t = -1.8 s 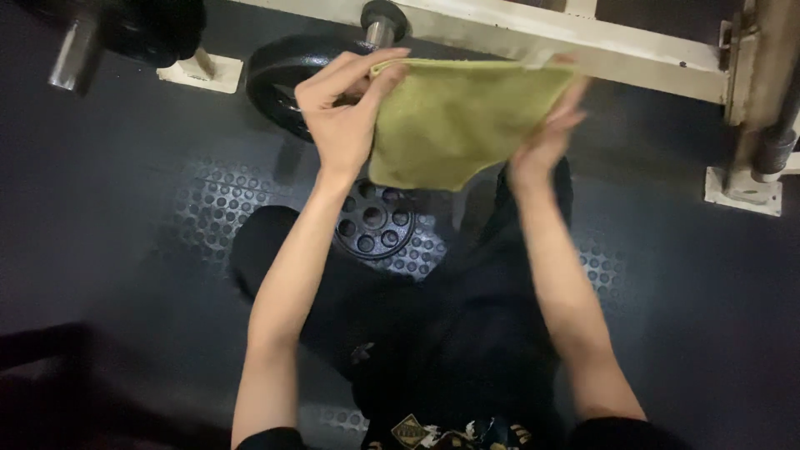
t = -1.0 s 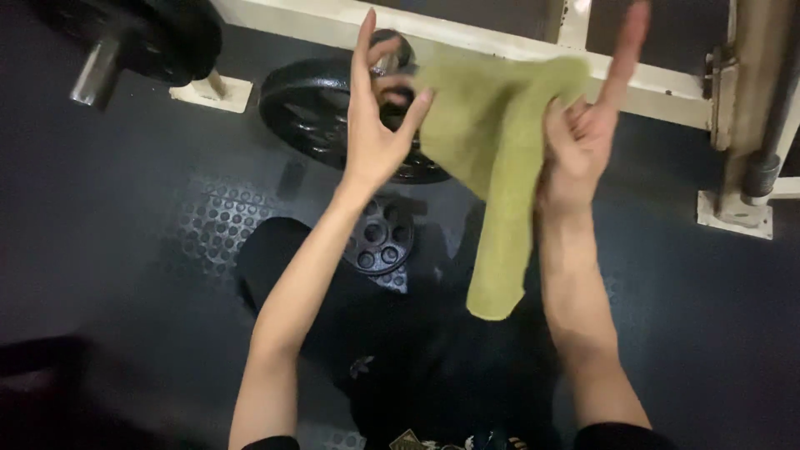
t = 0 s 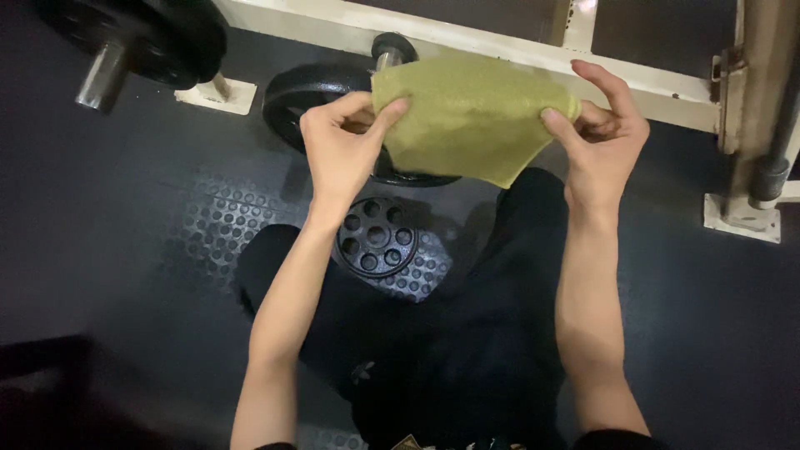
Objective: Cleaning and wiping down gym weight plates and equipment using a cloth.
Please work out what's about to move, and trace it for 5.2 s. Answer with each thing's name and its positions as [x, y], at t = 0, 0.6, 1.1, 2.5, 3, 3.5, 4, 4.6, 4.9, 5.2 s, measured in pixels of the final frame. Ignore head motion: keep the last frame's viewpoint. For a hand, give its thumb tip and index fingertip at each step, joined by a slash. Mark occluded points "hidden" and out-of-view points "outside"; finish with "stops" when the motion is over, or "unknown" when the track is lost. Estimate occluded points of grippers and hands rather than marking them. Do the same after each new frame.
green cleaning cloth: [472, 116] [485, 133] [495, 142] [478, 127] [434, 140] [390, 179] [405, 166] [408, 161] [393, 166] [436, 177]
large black weight plate: [362, 125] [362, 125] [362, 125] [362, 125] [362, 125] [362, 125] [362, 125] [356, 166] [368, 165] [374, 162]
left hand: [401, 103]/[394, 103] [420, 126]/[402, 110] [436, 127]/[425, 119] [410, 103]/[371, 63] [388, 141]/[392, 120] [383, 145]/[396, 134] [291, 118]/[283, 87] [316, 116]/[304, 102] [310, 114]/[299, 98] [302, 114]/[293, 100]
right hand: [546, 121]/[580, 66] [596, 109]/[641, 78] [588, 91]/[623, 63] [552, 108]/[598, 80] [402, 191]/[408, 190] [381, 209]/[389, 187] [365, 171]/[393, 172] [405, 162]/[400, 160] [373, 164]/[381, 152] [404, 165]/[407, 144]

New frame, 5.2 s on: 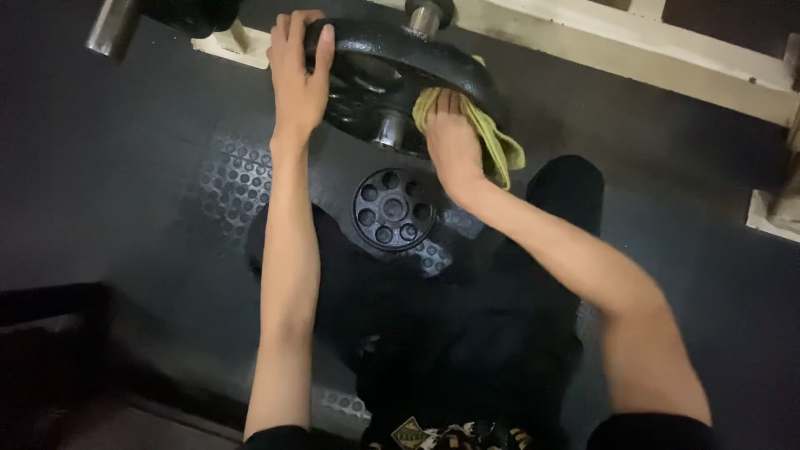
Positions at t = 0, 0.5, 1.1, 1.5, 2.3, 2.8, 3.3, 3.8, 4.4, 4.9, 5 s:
green cleaning cloth: [475, 131] [479, 121] [470, 153] [466, 178] [444, 137] [446, 129] [444, 129] [448, 142] [414, 119] [404, 103] [404, 103]
large black weight plate: [404, 90] [403, 97] [411, 99] [415, 83] [411, 101] [415, 103] [418, 105] [411, 111] [412, 110] [406, 85] [403, 84]
left hand: [332, 34]/[324, 15] [317, 33]/[326, 22] [306, 45]/[320, 36] [372, 36]/[353, 3] [382, 48]/[363, 18] [383, 52]/[366, 21] [383, 49]/[364, 18] [380, 56]/[363, 21] [316, 45]/[341, 19] [277, 37]/[295, 44] [276, 37]/[299, 43]
right hand: [442, 112]/[449, 88] [456, 100]/[462, 91] [447, 151]/[458, 139] [469, 176]/[457, 184] [421, 117]/[463, 128] [440, 112]/[458, 116] [448, 114]/[457, 107] [443, 149]/[446, 130] [392, 151]/[421, 97] [387, 91]/[414, 87] [386, 94]/[413, 90]

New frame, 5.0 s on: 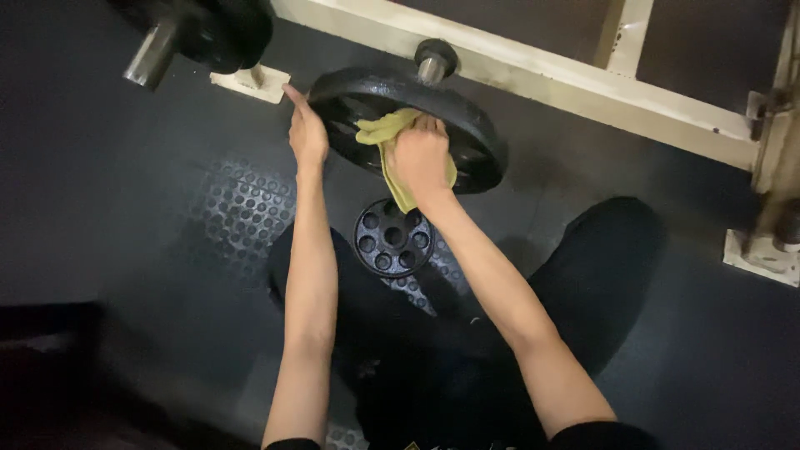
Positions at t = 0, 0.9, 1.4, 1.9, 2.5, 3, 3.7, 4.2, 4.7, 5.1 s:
green cleaning cloth: [402, 144] [428, 169] [432, 173] [437, 190] [446, 200] [447, 216] [446, 141] [409, 217] [356, 324] outside
large black weight plate: [406, 129] [416, 139] [417, 141] [408, 145] [422, 147] [424, 166] [291, 259] [372, 252] outside outside
left hand: [289, 91]/[306, 95] [369, 106]/[357, 73] [409, 123]/[407, 83] [421, 124]/[395, 75] [408, 124]/[388, 72] [405, 123]/[382, 75] [396, 127]/[369, 80] [398, 130]/[379, 107] [397, 339]/[316, 307] outside
right hand: [386, 136]/[410, 132] [426, 158]/[444, 159] [450, 152]/[449, 152] [473, 171]/[457, 162] [479, 191]/[462, 183] [447, 215]/[455, 199] [447, 132]/[448, 92] unknown

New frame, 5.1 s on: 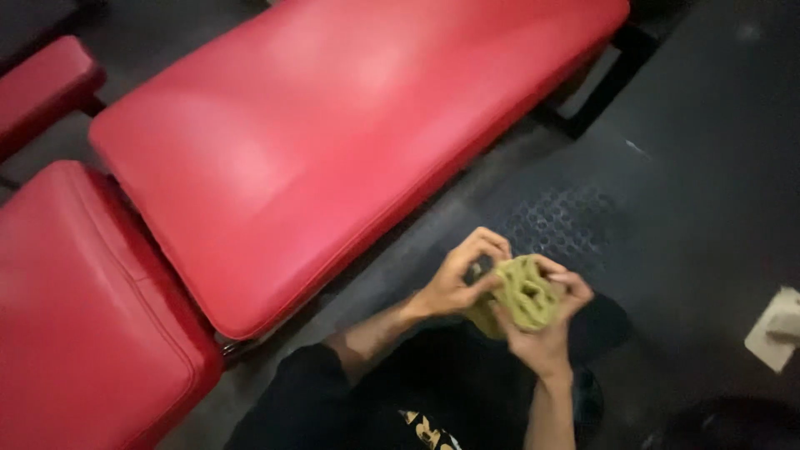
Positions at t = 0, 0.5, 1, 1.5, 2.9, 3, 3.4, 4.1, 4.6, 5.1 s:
green cleaning cloth: [525, 294] [557, 236] [579, 241] [588, 225] outside outside outside outside outside outside
large black weight plate: [738, 431] hidden hidden hidden outside outside outside outside outside outside
left hand: [502, 280]/[504, 264] [526, 280]/[495, 204] [543, 233]/[551, 221] [544, 220]/[552, 211] outside outside outside outside outside outside
right hand: [494, 308]/[556, 279] [572, 228]/[591, 219] [594, 236]/[613, 225] [604, 229]/[626, 215] outside outside outside outside outside outside

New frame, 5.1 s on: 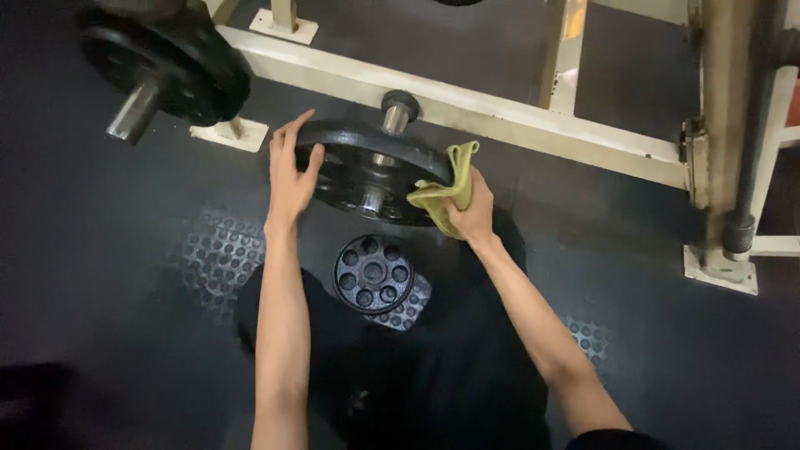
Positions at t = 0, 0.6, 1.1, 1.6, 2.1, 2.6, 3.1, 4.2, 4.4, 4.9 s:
green cleaning cloth: [448, 194] [380, 150] [429, 169] [407, 156] [375, 145] [416, 178] [428, 200] [406, 178] [429, 195] [403, 174]
large black weight plate: [379, 172] [379, 175] [380, 166] [369, 174] [369, 170] [363, 173] [357, 177] stops
left hand: [320, 141]/[313, 111] [324, 143]/[318, 115] [298, 131]/[304, 105] [316, 137]/[315, 110] [321, 139]/[311, 105] [324, 143]/[317, 109] [296, 149]/[291, 119] [260, 133]/[281, 116] [266, 132]/[281, 118] [273, 127]/[281, 112]
right hand: [446, 192]/[458, 171] [351, 161]/[367, 121] [411, 173]/[429, 145] [398, 168]/[404, 136] [344, 156]/[363, 117] [399, 179]/[417, 154] [420, 194]/[434, 168] [385, 174]/[402, 147] [413, 189]/[429, 171] [382, 169]/[406, 138]

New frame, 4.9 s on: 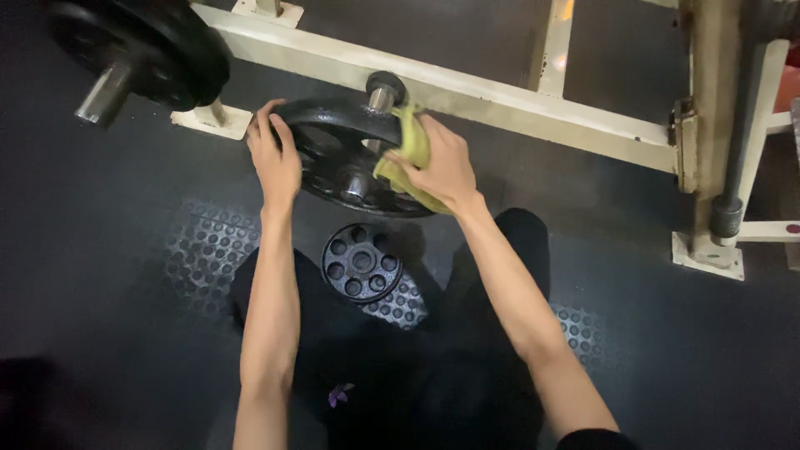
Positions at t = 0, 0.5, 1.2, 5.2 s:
green cleaning cloth: [410, 160] [379, 136] [414, 158] [379, 222]
large black weight plate: [361, 159] [368, 153] [354, 144] [295, 202]
left hand: [275, 113]/[283, 96] [289, 120]/[288, 97] [319, 117]/[297, 94] [271, 204]/[242, 187]
right hand: [388, 156]/[413, 123] [326, 141]/[337, 86] [384, 148]/[402, 110] [318, 222]/[323, 176]

